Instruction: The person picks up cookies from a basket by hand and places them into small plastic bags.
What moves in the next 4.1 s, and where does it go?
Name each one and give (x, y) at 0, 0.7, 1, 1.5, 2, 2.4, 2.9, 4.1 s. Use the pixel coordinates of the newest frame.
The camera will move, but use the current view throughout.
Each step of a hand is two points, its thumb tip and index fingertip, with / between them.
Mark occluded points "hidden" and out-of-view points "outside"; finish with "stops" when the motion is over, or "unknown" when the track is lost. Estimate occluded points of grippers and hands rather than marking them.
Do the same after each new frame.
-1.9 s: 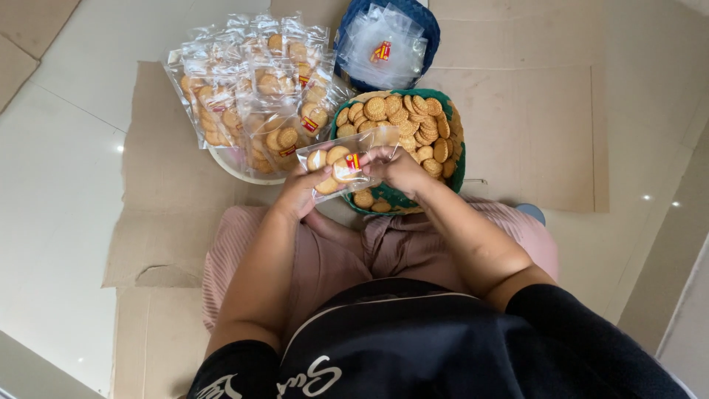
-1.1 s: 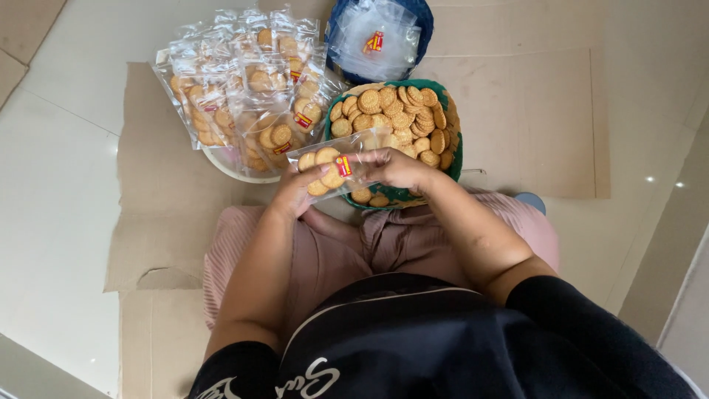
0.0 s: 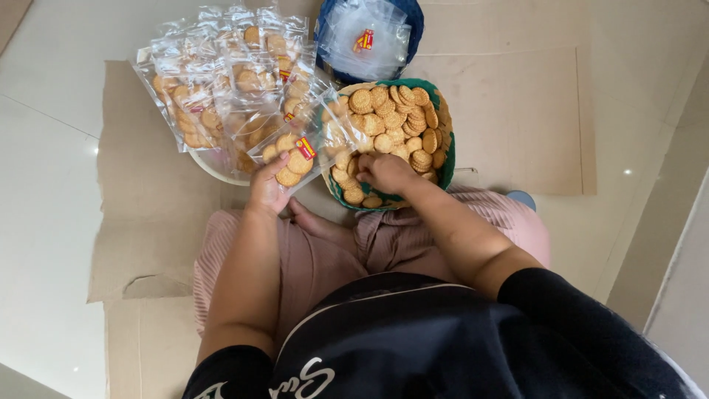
clear plastic cookie bag with red label: (307, 146) (317, 149) (317, 150) (320, 152) (324, 164) (329, 164) (331, 165) (311, 144)
round golden cookie: hidden (375, 120) (375, 124) (368, 130) (338, 167) (344, 158) (338, 157) (304, 141)
left hand: (285, 156)/(284, 146) (293, 158)/(293, 148) (293, 160)/(293, 148) (299, 161)/(295, 150) (310, 166)/(308, 156) (317, 168)/(313, 154) (321, 170)/(316, 154) (297, 159)/(289, 148)
right hand: (361, 179)/(362, 170) (387, 121)/(389, 108) (385, 124)/(386, 110) (377, 134)/(382, 119) (358, 170)/(352, 159) (363, 167)/(352, 155) (355, 170)/(354, 148) (377, 165)/(375, 154)

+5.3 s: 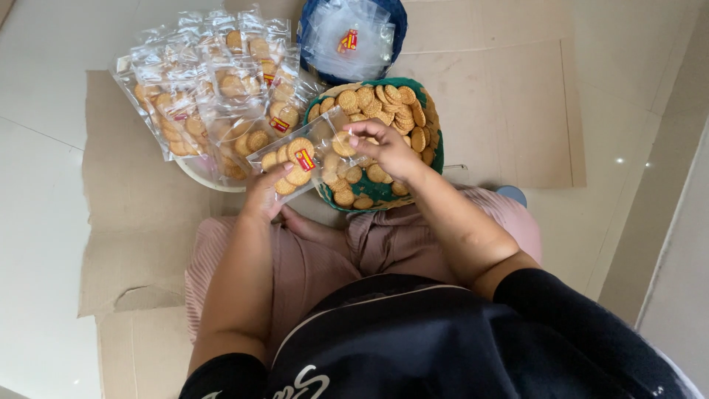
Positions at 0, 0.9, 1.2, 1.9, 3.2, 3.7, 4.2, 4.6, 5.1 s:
clear plastic cookie bag with red label: (302, 154) (311, 163) (312, 165) (314, 166) (345, 174) (335, 191) (275, 142) (269, 149) (290, 155)
round golden cookie: (300, 151) (313, 157) (314, 158) (317, 158) hidden hidden hidden hidden hidden
round golden cookie: (345, 143) (341, 162) (335, 169) (332, 172) (354, 176) (347, 193) hidden hidden hidden
left hand: (293, 171)/(283, 155) (305, 171)/(293, 153) (305, 173)/(293, 156) (309, 172)/(298, 157) (338, 196)/(333, 175) (339, 204)/(336, 180) (276, 154)/(274, 142) (264, 155)/(273, 144) (281, 161)/(289, 151)
right hand: (349, 144)/(346, 132) (340, 162)/(339, 158) (337, 161)/(336, 160) (342, 162)/(343, 160) (364, 176)/(367, 167) (359, 188)/(352, 183) (362, 136)/(360, 123) (351, 182)/(332, 154) (361, 188)/(354, 178)

